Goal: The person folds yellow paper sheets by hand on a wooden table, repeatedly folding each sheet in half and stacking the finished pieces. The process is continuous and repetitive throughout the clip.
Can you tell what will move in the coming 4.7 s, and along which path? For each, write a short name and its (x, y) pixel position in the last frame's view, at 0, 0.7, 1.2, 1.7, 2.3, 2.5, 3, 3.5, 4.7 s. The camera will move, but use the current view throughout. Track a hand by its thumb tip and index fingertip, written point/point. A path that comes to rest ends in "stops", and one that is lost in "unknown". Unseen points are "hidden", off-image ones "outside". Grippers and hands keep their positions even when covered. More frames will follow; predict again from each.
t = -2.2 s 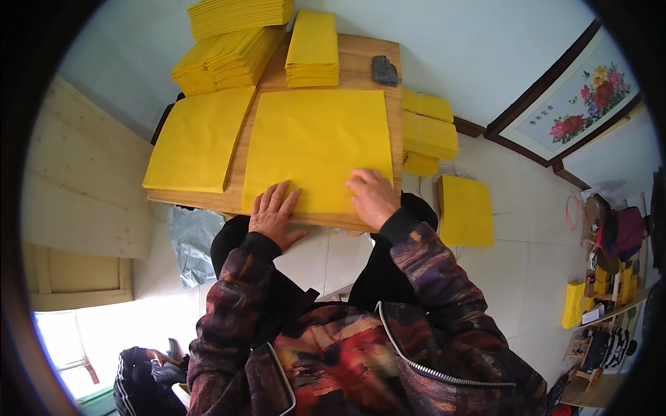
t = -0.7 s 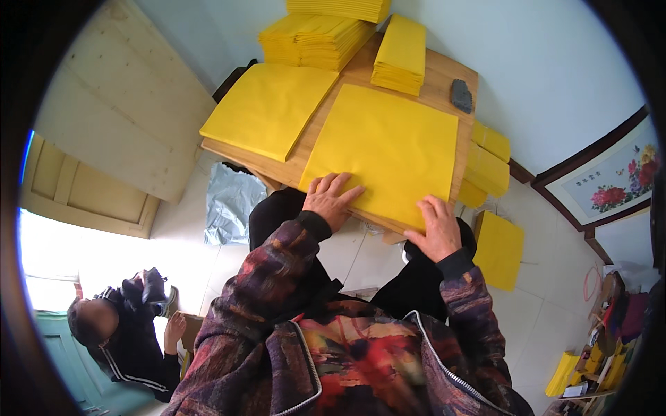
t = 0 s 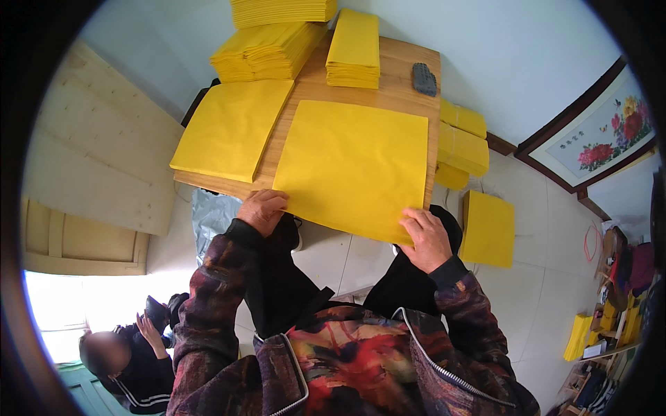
left hand: (279, 211)/(284, 205) (285, 178)/(283, 178) (283, 174)/(271, 177) (282, 170)/(274, 164) stops
right hand: (404, 241)/(403, 223) (418, 197)/(422, 195) (419, 189)/(427, 193) (422, 181)/(428, 184) (419, 177)/(426, 180) (418, 177)/(425, 180) (418, 176)/(425, 180) (423, 173)/(431, 179) (419, 170)/(426, 169)

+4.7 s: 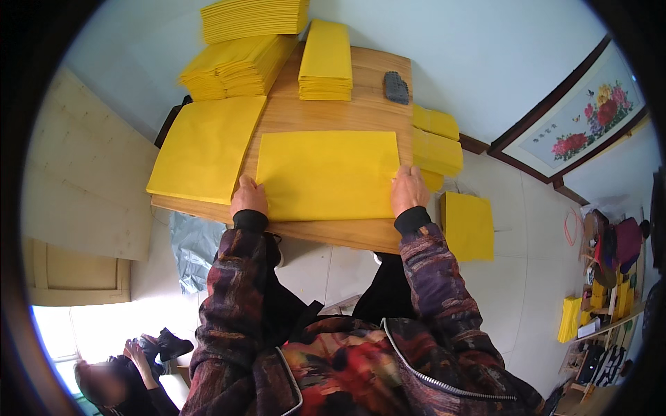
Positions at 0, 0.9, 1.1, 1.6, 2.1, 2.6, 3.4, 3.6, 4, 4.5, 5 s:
yellow paper sheet: (328, 175) (328, 174) (325, 171) (330, 173) (330, 173) (326, 171) (330, 176) (331, 174) (326, 174) (317, 191) (335, 174)
left hand: (260, 185)/(251, 185) (263, 188)/(257, 181) (345, 201)/(344, 180) (291, 208)/(280, 182) (287, 208)/(277, 182) (337, 213)/(330, 184) (325, 214)/(318, 184) (324, 213)/(318, 183) (313, 207)/(311, 185) (314, 223)/(309, 203) (312, 203)/(323, 182)
right hand: (396, 179)/(402, 177) (365, 201)/(395, 178) (365, 201)/(395, 177) (332, 206)/(357, 176) (316, 206)/(339, 174) (370, 205)/(397, 177) (361, 209)/(383, 181) (330, 212)/(341, 181) (383, 220)/(393, 197) (331, 256)/(329, 234) (335, 242)/(332, 229)

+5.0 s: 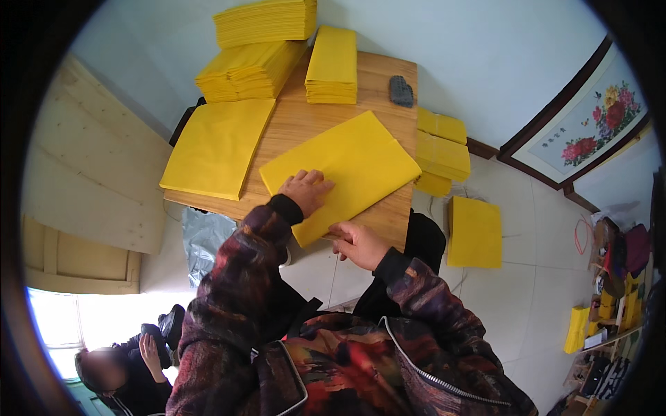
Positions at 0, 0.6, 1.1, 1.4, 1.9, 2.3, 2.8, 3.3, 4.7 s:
yellow paper sheet: (339, 175) (338, 174) (338, 172) (338, 170) (339, 172) (341, 170) (343, 182) (338, 207) (338, 202)
left hand: (317, 202)/(329, 182) (335, 258)/(331, 217) (333, 253)/(333, 214) (338, 250)/(335, 212) (301, 250)/(302, 219) (292, 231)/(301, 217) (346, 258)/(350, 246) (326, 251)/(323, 219) (342, 185)/(327, 161)
right hand: (337, 240)/(336, 228) (359, 241)/(365, 205) (397, 208)/(414, 183) (361, 223)/(368, 192) (384, 215)/(396, 185) (405, 200)/(419, 182) (356, 233)/(353, 224) (391, 180)/(390, 184) (369, 189)/(375, 162)

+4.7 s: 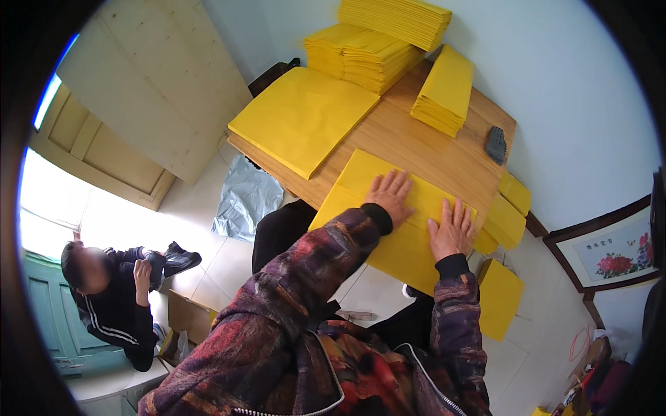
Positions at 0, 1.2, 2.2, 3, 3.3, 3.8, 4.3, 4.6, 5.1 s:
yellow paper sheet: (398, 222) (398, 213) (396, 218) (401, 210) (399, 209) (398, 206) stops
left hand: (410, 208)/(405, 178) (394, 195)/(397, 167) (321, 219)/(332, 209) (330, 190)/(333, 184) (334, 177)/(334, 172) (331, 177)/(323, 175) (339, 181)/(327, 169) (338, 178)/(327, 165) (337, 176)/(331, 169)
right hand: (431, 223)/(448, 200) (453, 236)/(479, 220) (424, 288)/(444, 256) (450, 260)/(452, 257) (454, 245)/(458, 253) (455, 238)/(458, 252) (458, 238)/(462, 250) (456, 235)/(459, 246) (454, 235)/(456, 245)

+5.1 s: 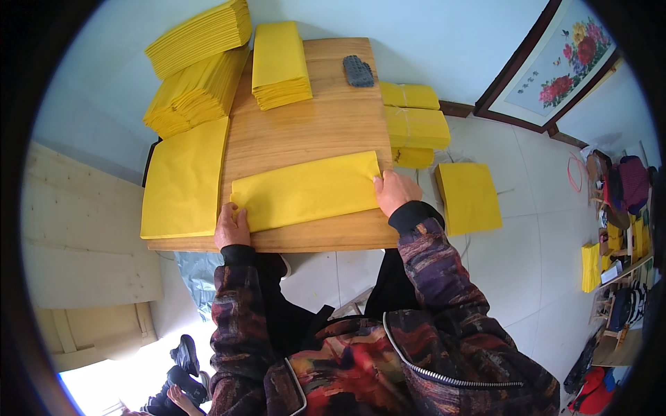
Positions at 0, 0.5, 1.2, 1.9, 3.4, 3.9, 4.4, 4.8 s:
right hand: (375, 179)/(386, 185) (366, 176)/(368, 169) (328, 202)/(332, 176) (351, 187)/(353, 162) (356, 178)/(361, 161) (342, 178)/(342, 173) (333, 186)/(344, 160) (338, 187)/(350, 155)

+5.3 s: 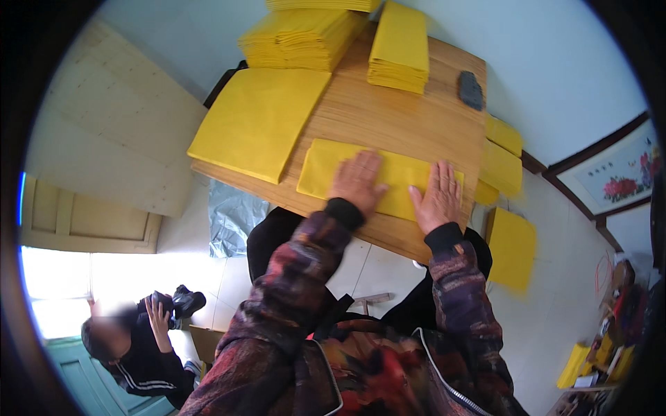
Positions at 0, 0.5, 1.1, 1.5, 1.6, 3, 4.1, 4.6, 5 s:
left hand: (381, 184)/(373, 155) (334, 173)/(327, 147) (334, 173)/(324, 145) (385, 185)/(380, 155) (359, 175)/(348, 146) (335, 168)/(326, 142) (343, 172)/(339, 146) (344, 176)/(340, 150) (366, 188)/(364, 160)
right hand: (412, 189)/(437, 164) (333, 179)/(347, 155) (415, 199)/(445, 174) (420, 200)/(447, 174) (420, 201)/(448, 175) (415, 186)/(433, 165) (368, 190)/(375, 163) (432, 178)/(449, 157) (379, 194)/(390, 166)

